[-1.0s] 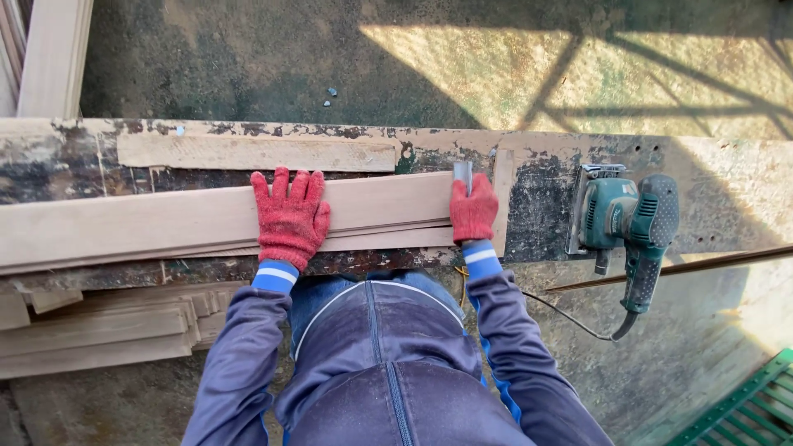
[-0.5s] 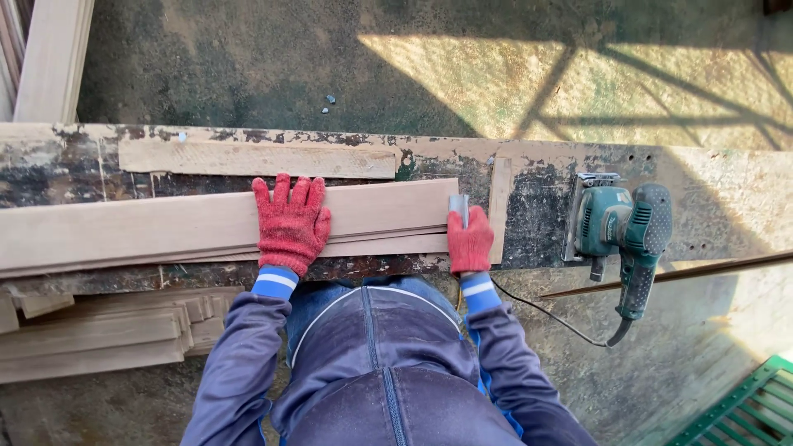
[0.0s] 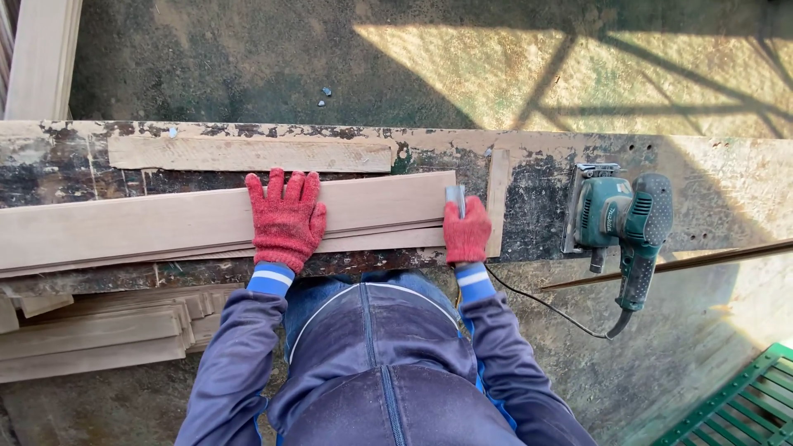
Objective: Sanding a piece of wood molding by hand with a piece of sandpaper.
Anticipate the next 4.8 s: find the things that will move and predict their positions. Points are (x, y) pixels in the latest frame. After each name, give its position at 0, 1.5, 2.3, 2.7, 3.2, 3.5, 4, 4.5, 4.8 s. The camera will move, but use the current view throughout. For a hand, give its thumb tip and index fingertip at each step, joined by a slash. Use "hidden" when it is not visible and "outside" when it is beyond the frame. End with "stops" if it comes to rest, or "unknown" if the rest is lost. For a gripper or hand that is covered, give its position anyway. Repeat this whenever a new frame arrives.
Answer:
small folded gray sandpaper: (455, 198) (454, 176) (323, 199) (431, 177) (411, 167) (234, 195) (352, 181) (463, 168) (336, 166)
left hand: (320, 207)/(315, 176) (320, 206)/(314, 175) (305, 205)/(297, 173) (245, 192)/(235, 163) (224, 182)/(214, 156) (226, 182)/(216, 154) (225, 183)/(217, 155) (221, 182)/(215, 156) (218, 184)/(213, 160)
right hand: (454, 201)/(460, 212) (444, 185)/(450, 191) (335, 200)/(342, 204) (419, 182)/(426, 185) (395, 174)/(405, 179) (247, 194)/(255, 190) (352, 186)/(361, 190) (446, 172)/(452, 181) (336, 172)/(348, 182)

